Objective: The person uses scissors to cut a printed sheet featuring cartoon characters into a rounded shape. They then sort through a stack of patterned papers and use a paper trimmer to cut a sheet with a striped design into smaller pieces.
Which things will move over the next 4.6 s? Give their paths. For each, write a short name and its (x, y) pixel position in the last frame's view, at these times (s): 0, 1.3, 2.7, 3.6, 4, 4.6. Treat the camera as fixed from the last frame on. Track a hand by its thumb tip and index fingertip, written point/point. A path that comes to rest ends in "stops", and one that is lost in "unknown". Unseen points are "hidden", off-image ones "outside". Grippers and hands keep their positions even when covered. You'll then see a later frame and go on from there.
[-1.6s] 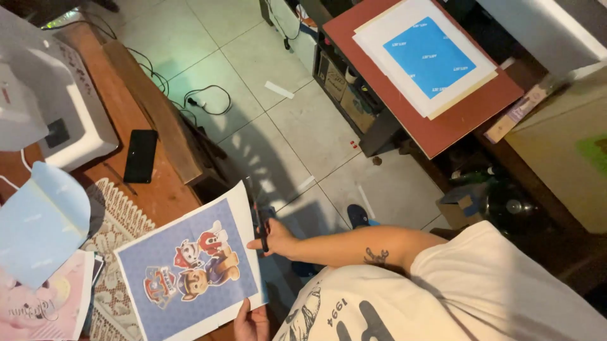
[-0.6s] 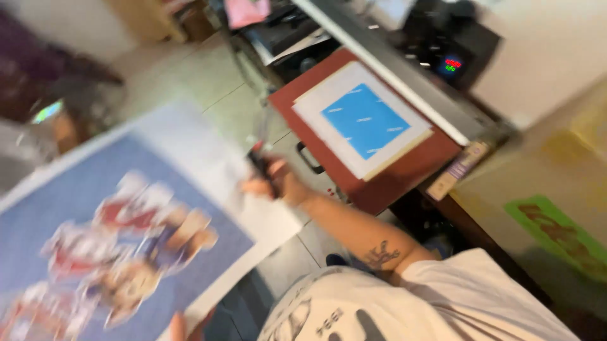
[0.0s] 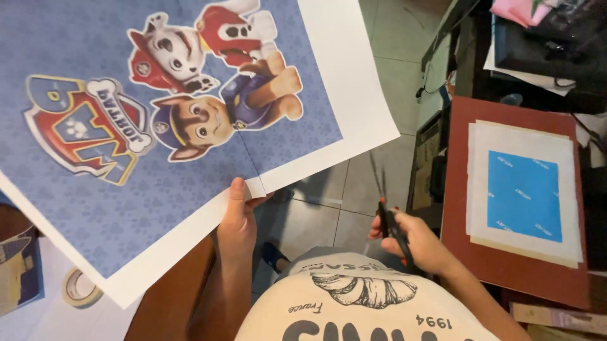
blue Paw Patrol printed sheet: (171, 109) (167, 158) (149, 178) (162, 186) (163, 186) (168, 185)
black and orange scissors: (387, 216) (380, 236) (353, 237) (359, 229) (359, 226) (354, 201)
left hand: (239, 183)/(256, 180) (230, 231)/(237, 213) (229, 263)/(230, 270) (237, 270)/(236, 279) (237, 273)/(225, 261) (247, 261)/(246, 250)
right hand: (377, 243)/(373, 223) (366, 272)/(371, 254) (337, 253)/(347, 252) (345, 244)/(350, 256) (352, 247)/(352, 254) (332, 217)/(339, 227)

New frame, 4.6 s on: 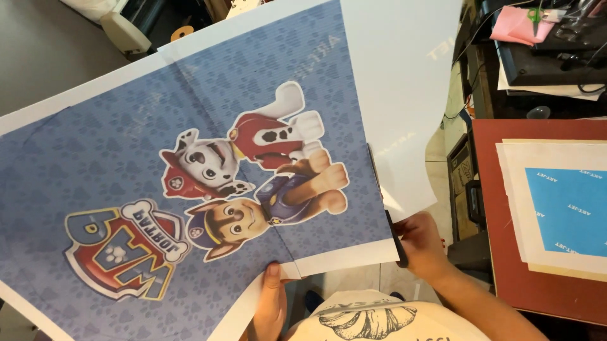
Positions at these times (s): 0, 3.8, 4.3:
blue Paw Patrol printed sheet: (209, 185) (249, 142) (179, 144)
black and orange scissors: (390, 223) (428, 143) (399, 204)
left hand: (276, 266)/(276, 254) (243, 229)/(234, 218) (177, 227)/(149, 206)
right hand: (365, 237)/(371, 247) (378, 167)/(377, 152) (391, 232)/(384, 222)

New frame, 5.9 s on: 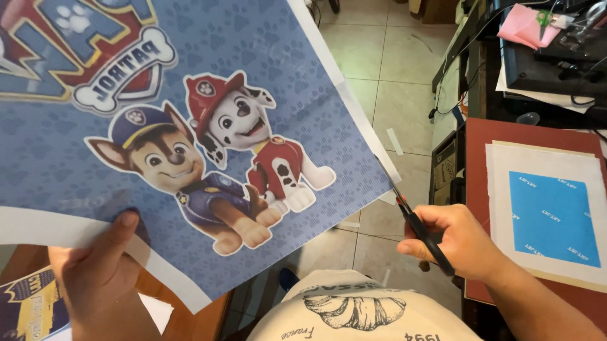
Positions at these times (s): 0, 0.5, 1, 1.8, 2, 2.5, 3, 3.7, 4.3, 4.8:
blue Paw Patrol printed sheet: (171, 118) (166, 122) (168, 130) (181, 133) (191, 138) (200, 142) (205, 143) (220, 156) (244, 161) (259, 165)
black and orange scissors: (410, 214) (405, 213) (403, 217) (397, 215) (398, 216) (398, 214) (400, 212) (399, 209) (399, 206) (399, 193)
left hand: (132, 214)/(108, 207) (141, 213)/(109, 215) (140, 241)/(139, 218) (158, 227)/(146, 220) (163, 227)/(151, 218) (172, 230)/(156, 221) (176, 228)/(163, 234) (185, 233)/(160, 262) (196, 232)/(182, 234) (205, 230)/(192, 242)
right hand: (396, 249)/(419, 246) (393, 245)/(419, 246) (383, 241)/(406, 241) (377, 232)/(395, 237) (383, 235)/(390, 234) (378, 232)/(374, 217) (398, 234)/(394, 235) (396, 226)/(385, 229) (383, 214)/(389, 225) (388, 209)/(387, 215)

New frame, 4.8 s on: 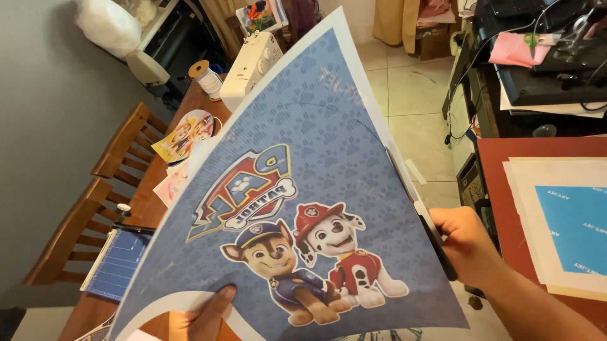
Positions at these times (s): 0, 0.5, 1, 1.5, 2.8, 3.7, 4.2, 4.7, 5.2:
blue Paw Patrol printed sheet: (280, 213) (296, 212) (294, 212) (300, 213) (312, 216) (332, 216) (335, 218) (340, 221) (343, 225)
black and orange scissors: (425, 223) (434, 213) (435, 200) (449, 196) (471, 180) (491, 164) (502, 160) (511, 160) (516, 155)
left hand: (234, 286)/(223, 300) (243, 284)/(231, 260) (237, 282)/(226, 258) (236, 283)/(233, 272) (241, 272)/(244, 264) (248, 270)/(261, 255) (251, 271)/(261, 241) (257, 271)/(271, 245) (257, 276)/(272, 251)
right hand: (416, 241)/(417, 248) (444, 220)/(403, 228) (442, 237)/(455, 240) (436, 217)/(471, 227) (462, 205)/(510, 215) (487, 192)/(523, 197) (493, 188)/(546, 197) (503, 192)/(542, 186) (513, 187)/(561, 185)

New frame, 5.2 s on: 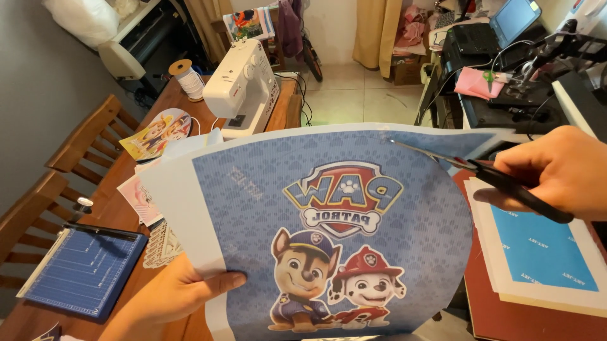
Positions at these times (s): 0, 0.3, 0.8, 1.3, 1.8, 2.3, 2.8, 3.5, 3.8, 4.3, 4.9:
blue Paw Patrol printed sheet: (327, 230) (331, 232) (345, 238) (347, 235) (355, 240) (361, 242) (370, 240) (371, 241) (369, 240) (370, 244) (366, 244)
black and orange scissors: (484, 173) (488, 174) (486, 177) (493, 172) (493, 172) (498, 171) (501, 168) (496, 168) (495, 165) (493, 164) (489, 161)
left hand: (238, 279)/(255, 254) (239, 275)/(258, 248) (249, 279)/(266, 254) (250, 274)/(268, 252) (252, 275)/(267, 254) (252, 274)/(270, 264) (259, 271)/(244, 277) (266, 267)/(243, 268) (265, 265)/(246, 269) (267, 262)/(252, 268) (275, 257)/(247, 253)
right hand: (480, 201)/(519, 202) (483, 202)/(520, 203) (483, 207)/(475, 191) (492, 203)/(504, 194) (494, 202)/(528, 194) (499, 206)/(539, 197) (503, 200)/(536, 194) (496, 202)/(530, 189) (500, 196)/(537, 184) (500, 196)/(531, 184) (500, 192)/(529, 181)

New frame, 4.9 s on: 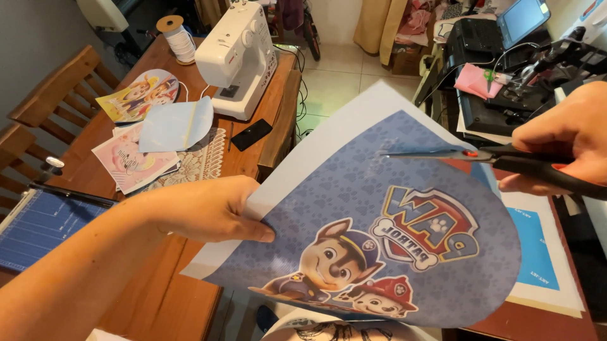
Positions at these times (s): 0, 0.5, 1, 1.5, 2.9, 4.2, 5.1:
blue Paw Patrol printed sheet: (370, 232) (367, 238) (366, 243) (365, 252) (372, 269) (329, 168) (227, 170)
black and orange scissors: (498, 159) (504, 159) (497, 162) (489, 170) (485, 183) (411, 241) (362, 240)
left hand: (273, 238)/(243, 232) (273, 239)/(258, 241) (281, 240)/(270, 243) (288, 244)/(273, 242) (309, 245)/(294, 231) (290, 197)/(283, 189) (178, 212)/(174, 194)
right hand: (504, 191)/(535, 182) (516, 190)/(563, 178) (514, 193)/(555, 177) (508, 199)/(546, 178) (514, 207)/(549, 189) (402, 237)/(408, 233) (352, 264)/(353, 266)

